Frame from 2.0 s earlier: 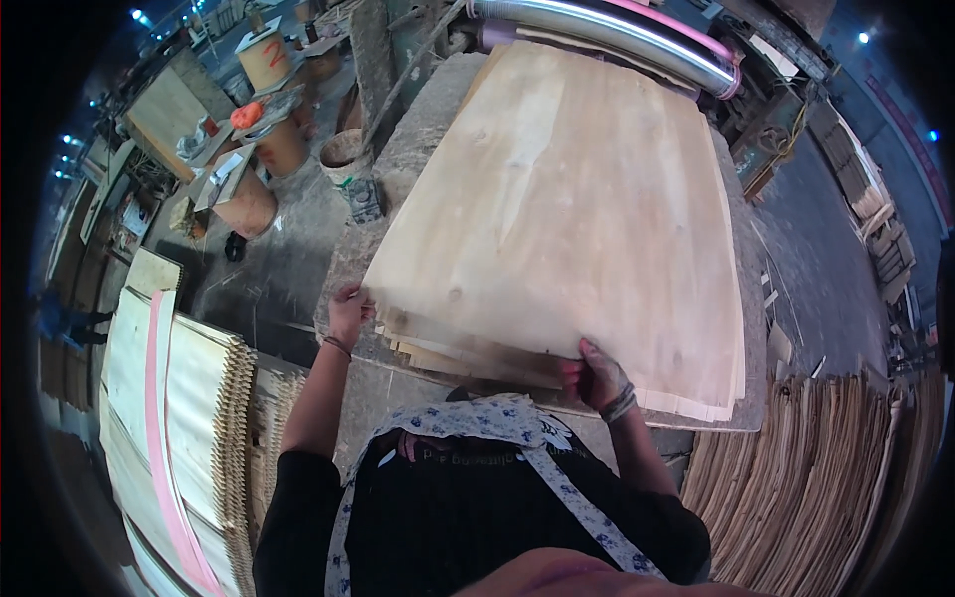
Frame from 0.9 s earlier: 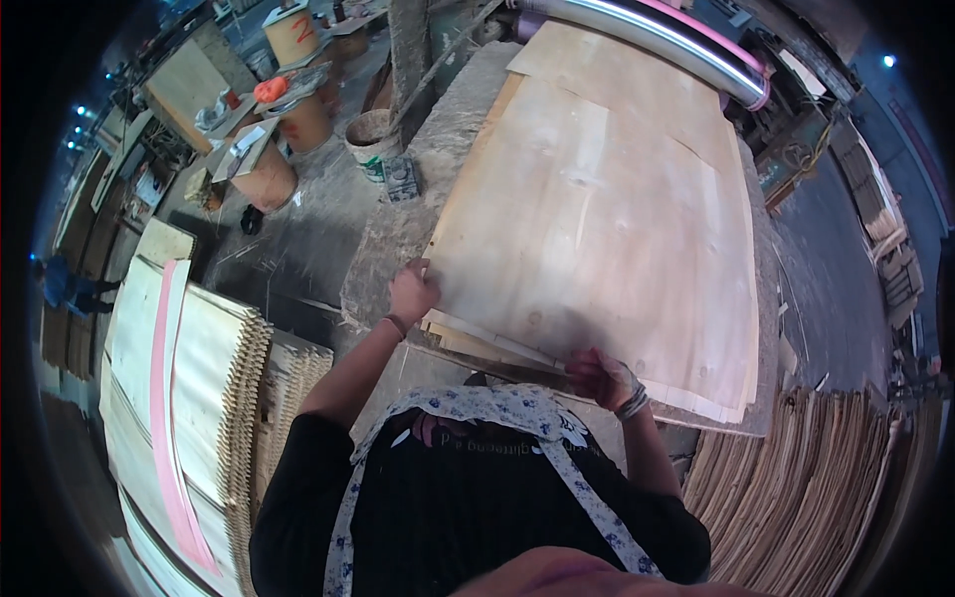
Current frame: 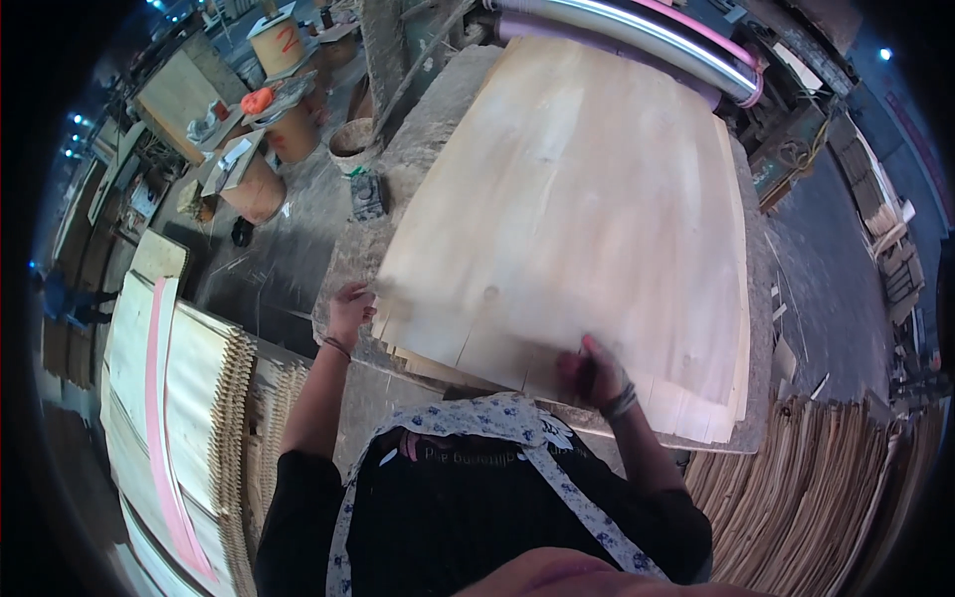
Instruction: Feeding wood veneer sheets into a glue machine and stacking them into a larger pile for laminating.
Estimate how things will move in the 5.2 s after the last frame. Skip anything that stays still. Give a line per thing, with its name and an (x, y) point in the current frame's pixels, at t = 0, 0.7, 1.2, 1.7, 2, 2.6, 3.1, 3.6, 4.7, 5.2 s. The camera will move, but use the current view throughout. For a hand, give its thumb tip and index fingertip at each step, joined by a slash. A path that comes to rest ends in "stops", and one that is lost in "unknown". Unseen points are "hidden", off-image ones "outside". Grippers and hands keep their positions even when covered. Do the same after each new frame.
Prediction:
pinkish-beige veneer sheet: (582, 201) (596, 120) (596, 120) hidden hidden hidden hidden hidden hidden hidden
white veneer sheet with split edge: hidden (565, 271) (569, 250) (578, 234) (590, 202) (606, 125) (606, 125) hidden hidden hidden
cream speckled veneer sheet: hidden hidden hidden hidden hidden (565, 289) (567, 253) (553, 239) (593, 111) (593, 111)
white veneer sheet with three knots: hidden hidden hidden hidden hidden hidden hidden hidden (565, 281) (528, 272)
left hand: (370, 293)/(369, 286) (409, 316)/(392, 294) (399, 280)/(393, 272) (359, 316)/(354, 305) (378, 308)/(379, 299) (406, 321)/(391, 307) (404, 280)/(402, 274) (347, 306)/(348, 301) (399, 299)/(391, 286) (380, 269)/(376, 252)
right hand: (594, 334)/(575, 353) (563, 297)/(546, 295) (581, 401)/(549, 413) (605, 408)/(580, 418) (608, 343)/(598, 340) (586, 282)/(574, 279) (593, 394)/(562, 411) (558, 412)/(532, 425) (569, 356)/(545, 357) (611, 390)/(578, 396)

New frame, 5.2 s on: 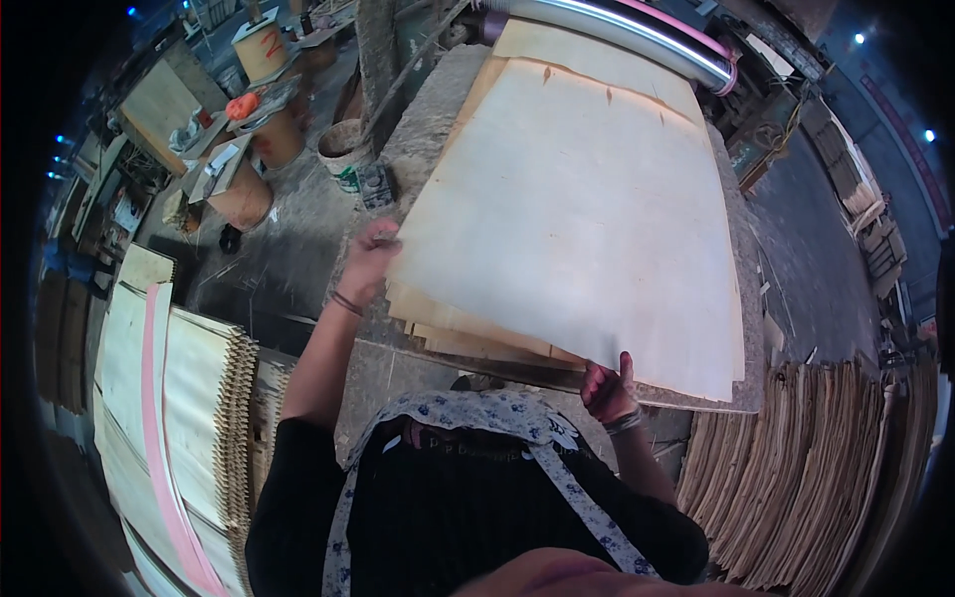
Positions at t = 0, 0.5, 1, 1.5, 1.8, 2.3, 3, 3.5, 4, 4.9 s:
white veneer sheet with three knots: (575, 216) (590, 175) (589, 128) (595, 67) (595, 67) hidden hidden hidden hidden hidden
cream veneer sheet with a crack: hidden hidden (537, 279) (575, 237) (572, 220) (588, 185) (609, 87) (609, 87) hidden hidden
pale veneer sheet with brown stains: hidden hidden hidden hidden hidden hidden (566, 259) (574, 228) (581, 191) (599, 100)
left hand: (398, 248)/(395, 231) (376, 283)/(372, 272) (392, 307)/(379, 293) (411, 287)/(406, 286) (414, 287)/(414, 293) (379, 288)/(388, 293) (390, 269)/(384, 264) (394, 297)/(392, 301) (392, 306)/(395, 304) (411, 311)/(391, 296)
right hand: (623, 353)/(593, 362) (607, 297)/(599, 293) (602, 205)/(588, 209) (600, 358)/(574, 370) (602, 364)/(572, 380) (611, 315)/(594, 317) (578, 279)/(552, 288) (597, 361)/(570, 369) (613, 321)/(602, 330) (591, 298)/(578, 299)

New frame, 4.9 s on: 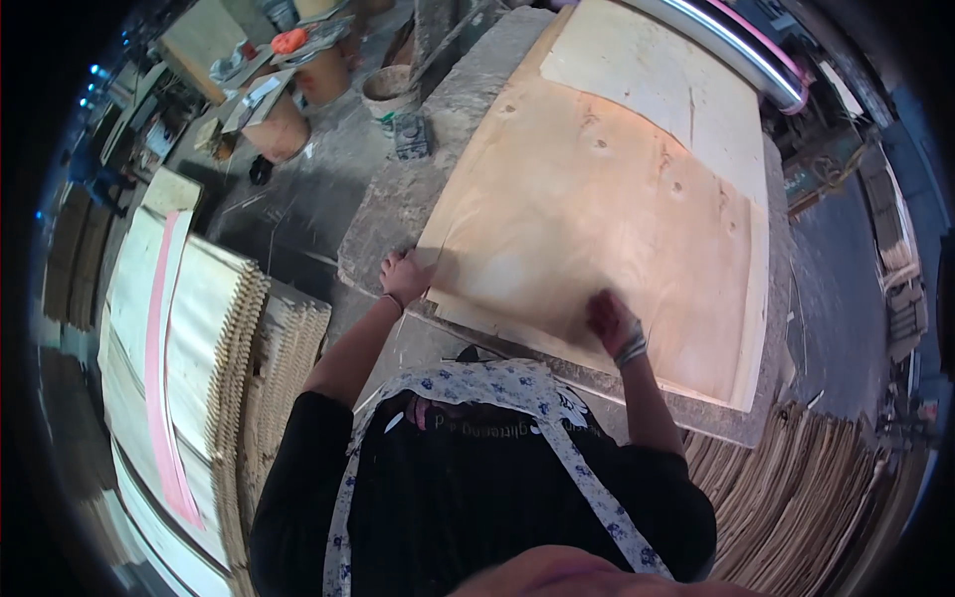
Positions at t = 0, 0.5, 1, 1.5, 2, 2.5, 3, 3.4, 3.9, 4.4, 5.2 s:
orange-tan knotty veneer sheet: (597, 231) (615, 186) (628, 172) (649, 120) (669, 54) (669, 54) hidden hidden hidden hidden hidden
yellowish veneer sheet: hidden hidden hidden (620, 253) (620, 253) (620, 253) (646, 208) (649, 148) (660, 102) (660, 102) hidden
white veneer sheet with brown streaks: hidden hidden hidden hidden hidden hidden hidden (600, 321) (600, 321) (643, 223) (658, 153)
left hand: (430, 271)/(412, 252) (428, 226)/(426, 219) (407, 239)/(406, 232) (430, 280)/(423, 264) (454, 273)/(442, 257) (468, 268)/(450, 250) (461, 218)/(461, 213) (423, 252)/(420, 239) (459, 289)/(449, 271) (493, 287)/(485, 274) (454, 257)/(461, 265)
right hand: (617, 293)/(604, 291) (602, 341)/(578, 347) (616, 289)/(607, 291) (624, 208)/(608, 210) (603, 316)/(585, 312) (599, 342)/(577, 340) (603, 346)/(567, 351) (612, 239)/(604, 235) (612, 245)/(600, 239) (589, 350)/(561, 355) (605, 252)/(592, 249)

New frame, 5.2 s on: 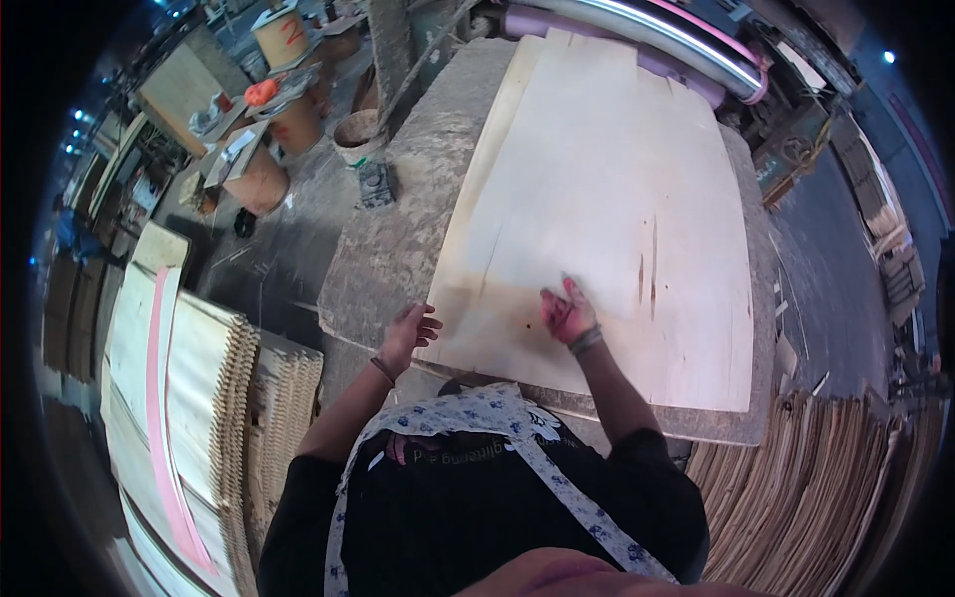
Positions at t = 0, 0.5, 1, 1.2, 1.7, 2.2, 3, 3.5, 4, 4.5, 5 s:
white veneer sheet with brown streaks: (604, 179) (574, 118) (563, 57) (563, 57) hidden hidden hidden hidden hidden hidden hidden
pale veneer sheet with paired brown streaks: (537, 340) (537, 340) (592, 237) (592, 230) (593, 214) (753, 346) stops
left hand: (424, 306)/(433, 311) (439, 340)/(426, 319) (449, 318)/(441, 307) (451, 308)/(446, 297) (418, 304)/(421, 311) (422, 263)/(425, 251) (664, 426)/(669, 427) (752, 581)/(754, 582) unknown
right hand: (573, 282)/(561, 279) (572, 240)/(559, 238) (558, 374)/(526, 384) (583, 374)/(546, 378) (575, 355)/(557, 359) (564, 404)/(547, 398) outside outside unknown

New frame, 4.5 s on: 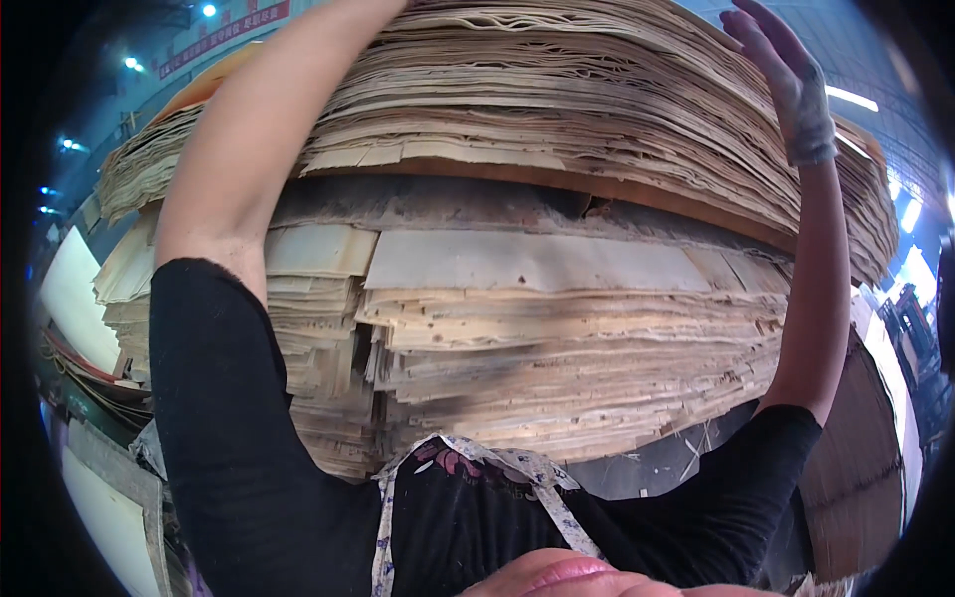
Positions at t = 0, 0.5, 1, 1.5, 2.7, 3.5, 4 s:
bundle of pale veneer sheets: hidden hidden (544, 10) (572, 23) outside (509, 511) (542, 409)
left hand: outside outside outside outside outside outside (300, 478)/(315, 454)
right hand: (753, 29)/outside outside outside (673, 39)/(691, 40) unknown

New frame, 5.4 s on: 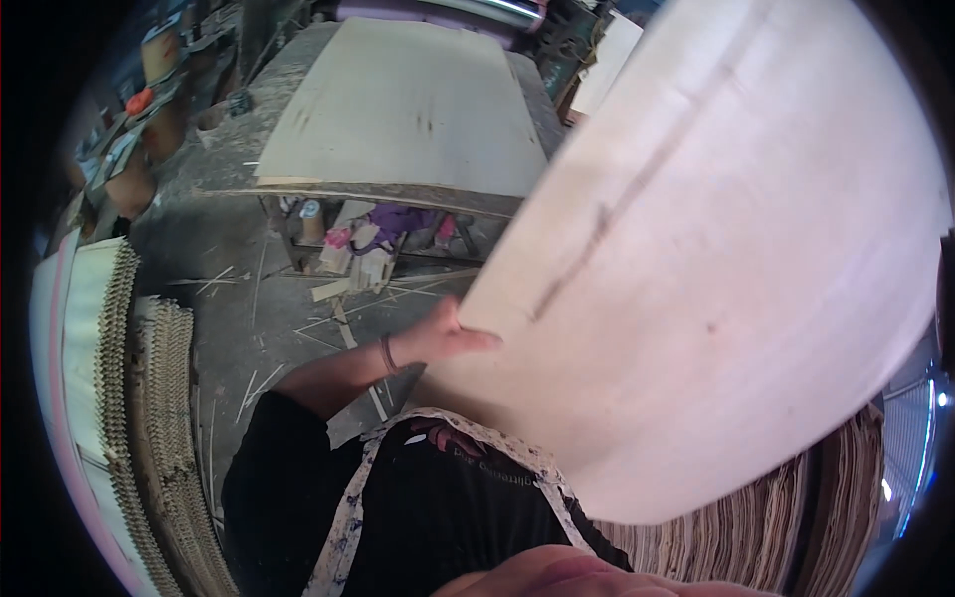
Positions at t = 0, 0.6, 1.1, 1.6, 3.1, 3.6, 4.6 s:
bundle of pale veneer sheets: (709, 276) (397, 127) (391, 67) stops
bundle of pale veneer sheets: hidden hidden hidden hidden (924, 419) hidden (920, 442)
left hand: (503, 343)/(514, 314) (265, 108)/(254, 108) (560, 64)/(562, 63) (894, 317)/(894, 309) (924, 373)/(925, 374) unknown
right hand: (622, 441)/(606, 428) (502, 420)/(461, 418) (799, 457)/(784, 434) unknown

